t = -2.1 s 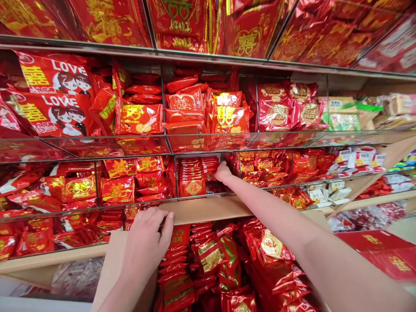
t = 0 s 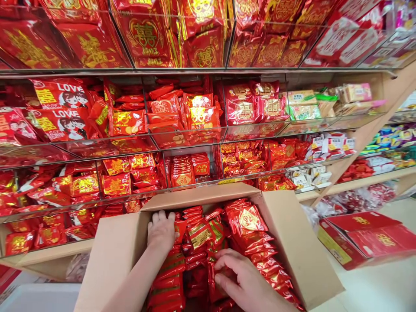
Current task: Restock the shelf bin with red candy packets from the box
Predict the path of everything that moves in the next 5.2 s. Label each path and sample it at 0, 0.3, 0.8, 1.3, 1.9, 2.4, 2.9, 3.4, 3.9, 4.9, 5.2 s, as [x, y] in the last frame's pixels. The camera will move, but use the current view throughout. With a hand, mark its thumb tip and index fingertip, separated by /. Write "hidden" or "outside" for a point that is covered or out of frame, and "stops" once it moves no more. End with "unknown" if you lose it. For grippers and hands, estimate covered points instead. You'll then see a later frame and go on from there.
red candy packet with gold lettering: [179, 231] [199, 251] [203, 251] [199, 248] [200, 167] [200, 167] [200, 167] [201, 167] [205, 167] stops
red candy packet with gold diamond emblem: hidden hidden hidden hidden hidden hidden hidden hidden [199, 233] [197, 219] [201, 228]
left hand: [174, 230]/[174, 219] [203, 245]/[200, 241] [179, 226]/[186, 230] [171, 220]/[180, 236] [159, 198]/[160, 201] [162, 197]/[160, 200] [161, 198]/[161, 200] [162, 197]/[159, 198] [199, 260]/[204, 240] [182, 207]/[182, 207] [185, 213]/[190, 219]
right hand: [222, 278]/[216, 274] [208, 234]/[209, 231] [216, 223]/[219, 241] [208, 250]/[206, 231] [203, 166]/[206, 162] [202, 166]/[204, 162] [201, 166]/[202, 159] [199, 176]/[202, 170] [196, 186]/[201, 185] [205, 196]/[215, 212] [217, 206]/[218, 217]

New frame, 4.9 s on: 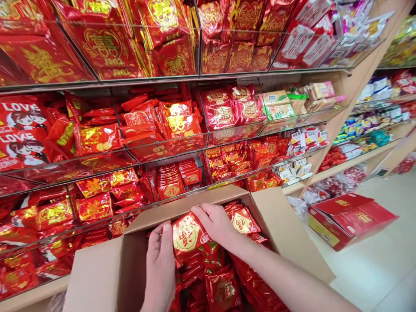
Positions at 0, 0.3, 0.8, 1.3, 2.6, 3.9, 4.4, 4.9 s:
red candy packet with gold diamond emblem: [187, 236] [194, 244] [203, 253] [199, 242] [172, 189] stops
left hand: [169, 226]/[170, 225] [174, 231]/[181, 236] [180, 237]/[185, 238] [197, 231]/[191, 227] [141, 214]/[141, 214] unknown
right hand: [193, 209]/[205, 224] [207, 217]/[209, 229] [216, 219]/[221, 235] [218, 221]/[213, 225] [176, 187]/[180, 180] [235, 264]/[232, 265] [228, 231]/[228, 244] [231, 236]/[229, 248]

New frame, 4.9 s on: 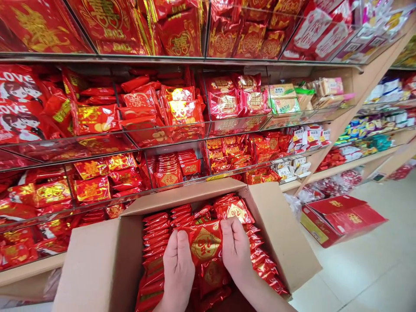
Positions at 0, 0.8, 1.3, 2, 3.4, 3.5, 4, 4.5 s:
red candy packet with gold diamond emblem: [205, 243] [190, 231] [186, 170] [166, 180] stops
red candy packet with gold fortune emblem: hidden [211, 275] [211, 275] [211, 275] [204, 246] [203, 246] [201, 244] [203, 226]
left hand: [184, 233]/[188, 248] [180, 224]/[180, 220] [126, 216]/[123, 208] [134, 213]/[136, 210] unknown
right hand: [224, 223]/[222, 235] [200, 234]/[201, 231] [197, 175]/[196, 174] [174, 175]/[176, 173] [219, 239]/[216, 227] [219, 225]/[216, 221] [215, 215]/[214, 229] [202, 229]/[198, 226]

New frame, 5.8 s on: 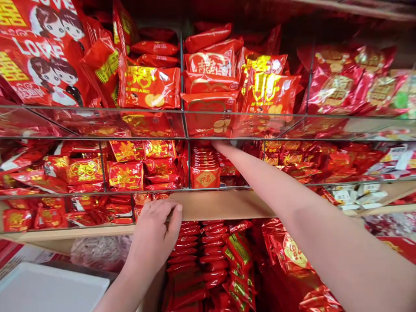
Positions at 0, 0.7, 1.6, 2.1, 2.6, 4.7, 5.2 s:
red candy packet with gold lettering: hidden hidden [240, 244] [265, 255] [271, 307] [228, 167] [231, 169]
left hand: [180, 209]/[181, 210] [180, 208]/[180, 209] [252, 271]/[255, 254] [246, 252]/[243, 247] [246, 263]/[238, 273] [175, 213]/[172, 211] [173, 210]/[171, 208]
right hand: [207, 133]/[208, 130] [210, 139]/[210, 136] outside [306, 265]/[289, 244] [301, 283]/[281, 285] [231, 165]/[234, 160] [236, 164]/[237, 155]

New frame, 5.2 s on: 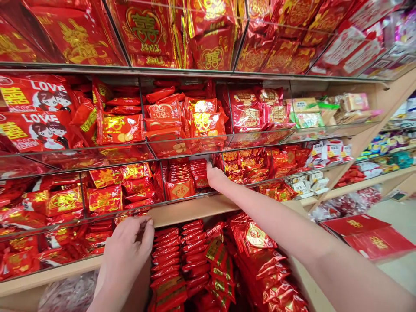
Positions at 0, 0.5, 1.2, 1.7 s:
red candy packet with gold lettering: hidden [219, 256] [232, 259] [224, 263]
left hand: [149, 222]/[148, 220] [224, 276]/[226, 250] [220, 249]/[222, 242] [203, 244]/[207, 253]
right hand: [205, 175]/[207, 168] [235, 221]/[232, 221] [233, 235]/[232, 234] [230, 233]/[231, 249]

